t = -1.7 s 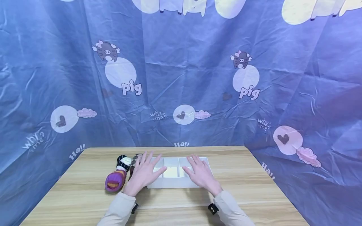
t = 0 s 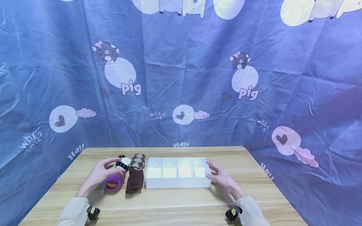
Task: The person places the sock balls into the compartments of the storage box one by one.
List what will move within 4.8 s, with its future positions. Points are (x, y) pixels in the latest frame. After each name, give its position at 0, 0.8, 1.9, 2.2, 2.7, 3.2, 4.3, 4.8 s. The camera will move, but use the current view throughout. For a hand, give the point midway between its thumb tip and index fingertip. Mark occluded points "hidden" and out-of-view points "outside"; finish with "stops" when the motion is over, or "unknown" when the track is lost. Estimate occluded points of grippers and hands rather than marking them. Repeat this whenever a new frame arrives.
purple and orange sock ball: (114, 182) (115, 181) (123, 171) (126, 167) (135, 162) (144, 161) (153, 164) (154, 165)
left hand: (122, 165) (122, 176) (127, 165) (130, 161) (138, 157) (150, 156) (160, 161) (162, 161)

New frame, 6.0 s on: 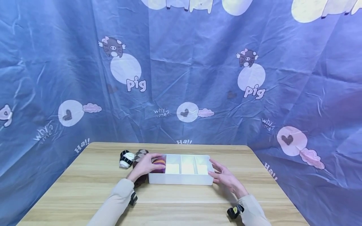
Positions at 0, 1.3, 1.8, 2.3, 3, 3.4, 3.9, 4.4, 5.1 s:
dark brown sock ball: (141, 180) (141, 180) (141, 180) (141, 180) (138, 177) (137, 177) (136, 171) (140, 163) (149, 158)
left hand: (167, 162) (153, 160) (146, 165) (146, 169) (147, 175) (145, 175) (143, 167) (145, 159) (153, 153)

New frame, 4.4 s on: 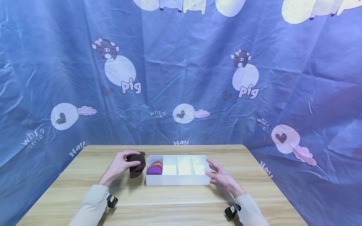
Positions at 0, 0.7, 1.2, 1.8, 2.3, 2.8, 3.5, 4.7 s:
dark brown sock ball: (136, 164) (145, 159) (155, 159) (164, 160) (171, 161) (170, 165) stops
left hand: (141, 160) (149, 154) (160, 155) (170, 156) (177, 158) (177, 163) (177, 168) (164, 160)

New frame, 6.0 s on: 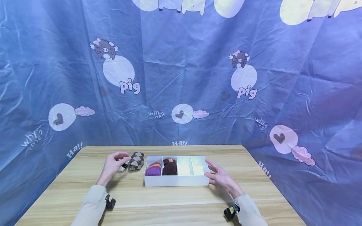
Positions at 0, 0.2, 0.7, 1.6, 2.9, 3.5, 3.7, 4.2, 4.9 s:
black and white sock ball: (123, 164) (123, 164) (121, 163) (122, 163) (141, 155) (157, 155) (160, 156) (171, 157) (182, 160)
left hand: (130, 157) (127, 156) (125, 156) (127, 159) (145, 150) (161, 150) (165, 151) (178, 153) (187, 156)

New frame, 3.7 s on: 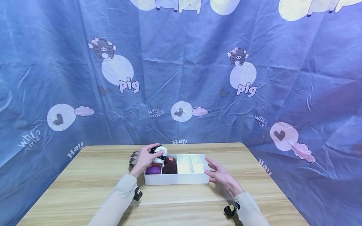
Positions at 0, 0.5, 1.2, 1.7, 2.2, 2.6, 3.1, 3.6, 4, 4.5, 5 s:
black and white sock ball: (159, 154) (171, 156) (182, 158) (183, 162) (185, 164) (185, 165) stops
left hand: (165, 149) (177, 151) (187, 155) (191, 158) (192, 160) (194, 164) (192, 165) (190, 165) (190, 164) (186, 156) (170, 156)

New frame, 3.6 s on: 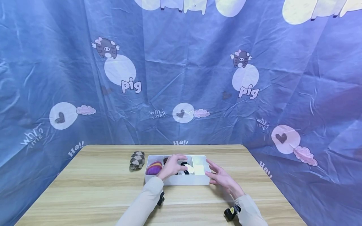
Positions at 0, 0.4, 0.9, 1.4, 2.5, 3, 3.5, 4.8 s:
left hand: (191, 166) (191, 165) (187, 157) (171, 157) (142, 156) stops

